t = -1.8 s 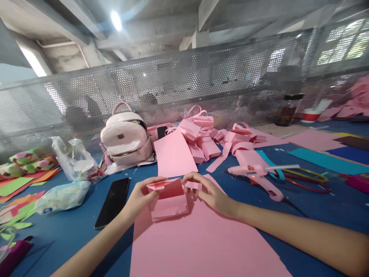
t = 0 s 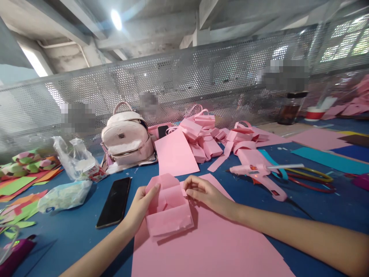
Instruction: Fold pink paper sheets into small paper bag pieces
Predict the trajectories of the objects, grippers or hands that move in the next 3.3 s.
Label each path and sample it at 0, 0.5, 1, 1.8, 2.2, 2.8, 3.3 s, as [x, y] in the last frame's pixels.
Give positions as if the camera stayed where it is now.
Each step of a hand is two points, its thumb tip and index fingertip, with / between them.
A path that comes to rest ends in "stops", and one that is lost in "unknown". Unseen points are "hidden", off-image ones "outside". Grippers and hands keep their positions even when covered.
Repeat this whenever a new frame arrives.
pink folded paper bag: [168, 208] [168, 208] [172, 212] [171, 210] [173, 213] [175, 224] hidden
right hand: [185, 190]/[187, 192] [184, 199]/[186, 192] [185, 202]/[189, 196] [185, 191]/[187, 198] [184, 197]/[194, 205] [184, 199]/[191, 205] [189, 176]/[192, 186]

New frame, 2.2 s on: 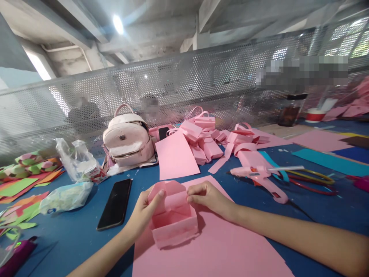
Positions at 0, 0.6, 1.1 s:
pink folded paper bag: [174, 215] [175, 226] hidden
left hand: [165, 190]/[163, 204] [174, 208]/[170, 219] unknown
right hand: [184, 199]/[194, 207] [184, 201]/[191, 207] [189, 178]/[192, 188]

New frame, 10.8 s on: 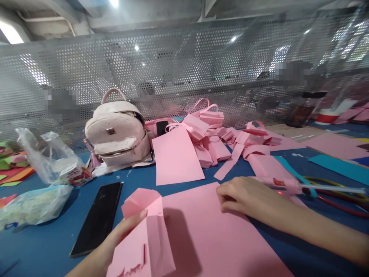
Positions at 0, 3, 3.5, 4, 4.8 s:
pink folded paper bag: [143, 239] [165, 273] [164, 271] [163, 269] outside
pink hot glue gun: [280, 187] [280, 187] [280, 187] [259, 249] [230, 246]
left hand: [151, 212]/[147, 223] [164, 239]/[146, 256] unknown

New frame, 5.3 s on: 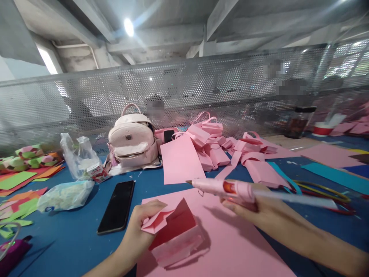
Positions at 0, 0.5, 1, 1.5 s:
pink folded paper bag: [174, 233] [174, 234] [177, 228] [173, 223]
pink hot glue gun: [229, 191] [201, 175] stops
left hand: [172, 217]/[177, 222] [171, 214]/[170, 211] [173, 214]/[174, 210] [168, 203]/[167, 209]
right hand: [220, 196]/[217, 204] [190, 201]/[192, 191] [190, 201]/[188, 189] [188, 201]/[187, 192]

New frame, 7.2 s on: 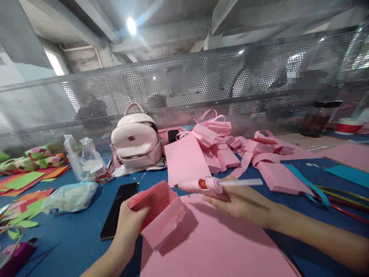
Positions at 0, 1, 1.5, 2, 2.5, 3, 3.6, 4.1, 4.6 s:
pink folded paper bag: [160, 215] [165, 218] [173, 224] [193, 236] [197, 256] [193, 245] [192, 244] [193, 246] [191, 243]
pink hot glue gun: [205, 188] [254, 173] [267, 183] [287, 198] stops
left hand: [156, 200]/[154, 194] [160, 204]/[158, 198] [169, 205]/[165, 199] [188, 212]/[185, 207] [194, 220]/[189, 217] [190, 212]/[185, 204] [189, 213]/[186, 204] [188, 216]/[186, 209] [189, 211]/[184, 205]
right hand: [202, 198]/[189, 191] [249, 177]/[256, 197] unknown

